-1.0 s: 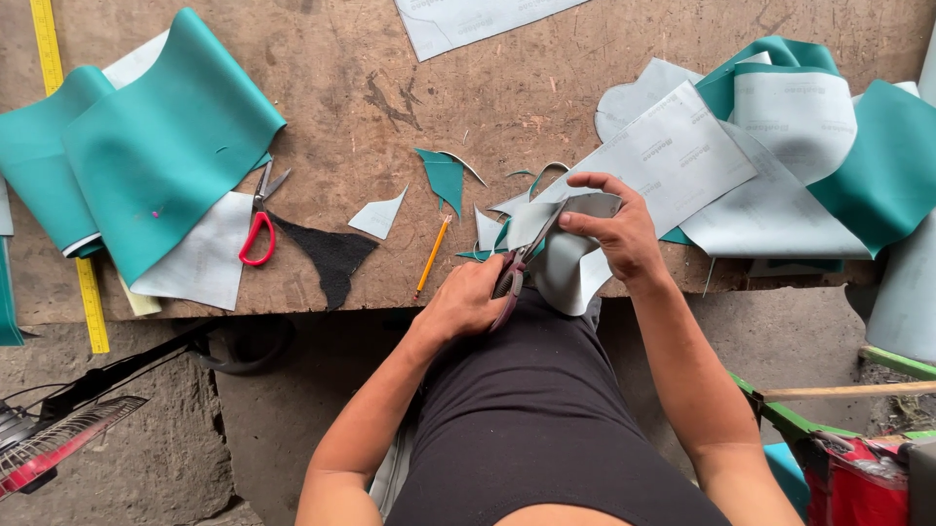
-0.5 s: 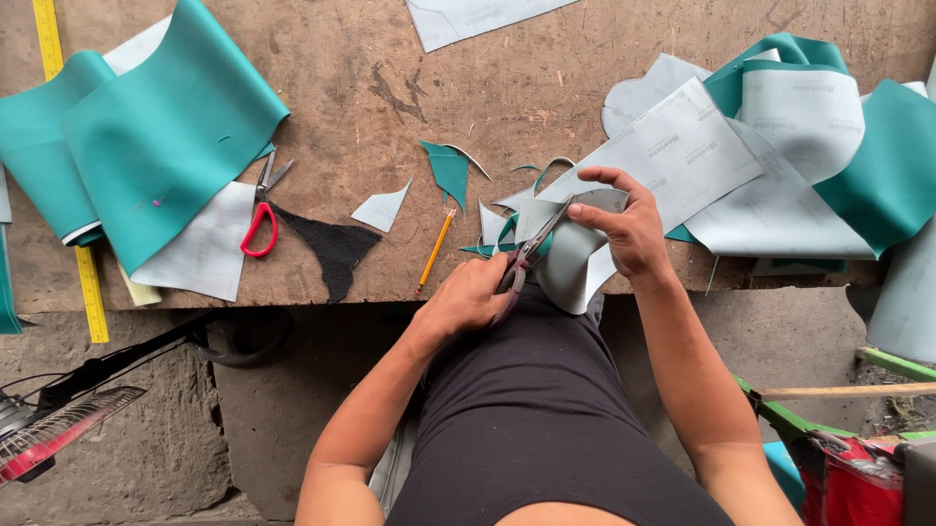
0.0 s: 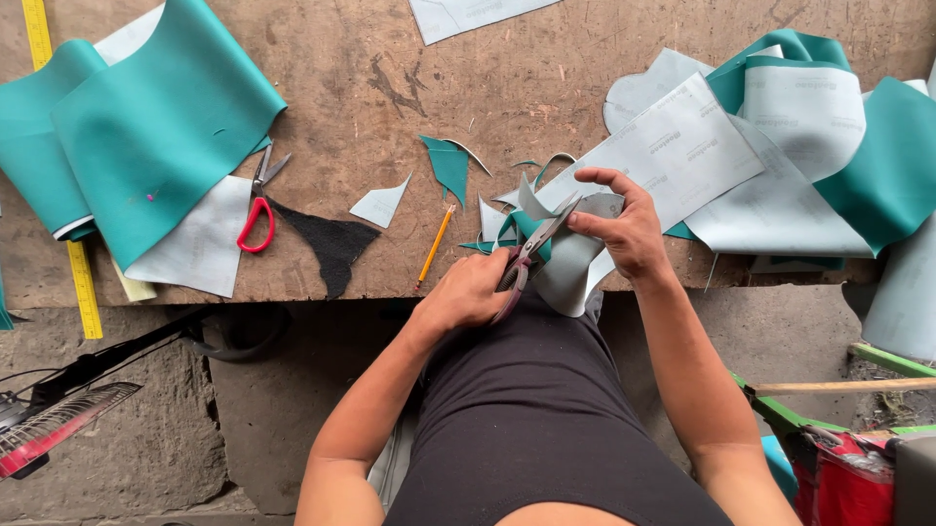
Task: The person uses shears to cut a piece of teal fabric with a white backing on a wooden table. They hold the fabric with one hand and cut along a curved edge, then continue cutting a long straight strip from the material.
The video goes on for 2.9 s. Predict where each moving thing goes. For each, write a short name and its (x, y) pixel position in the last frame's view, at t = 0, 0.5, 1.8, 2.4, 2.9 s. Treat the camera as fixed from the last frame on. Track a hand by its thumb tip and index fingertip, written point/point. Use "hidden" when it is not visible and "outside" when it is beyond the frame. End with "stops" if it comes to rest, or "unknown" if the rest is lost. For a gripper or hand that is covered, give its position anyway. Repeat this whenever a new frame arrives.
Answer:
large dark-handled shears: (522, 257) (520, 258) (512, 240) (516, 143) (573, 206)
teal fabric piece with white backing and rounded end: (581, 238) (582, 238) (580, 240) (598, 210) (604, 223)
left hand: (513, 291)/(502, 274) (515, 299)/(504, 278) (507, 287)/(502, 266) (544, 190)/(535, 158) (599, 229)/(575, 210)
right hand: (571, 221)/(586, 171) (568, 221)/(584, 168) (558, 231)/(569, 177) (627, 168)/(633, 159) (621, 214)/(612, 212)

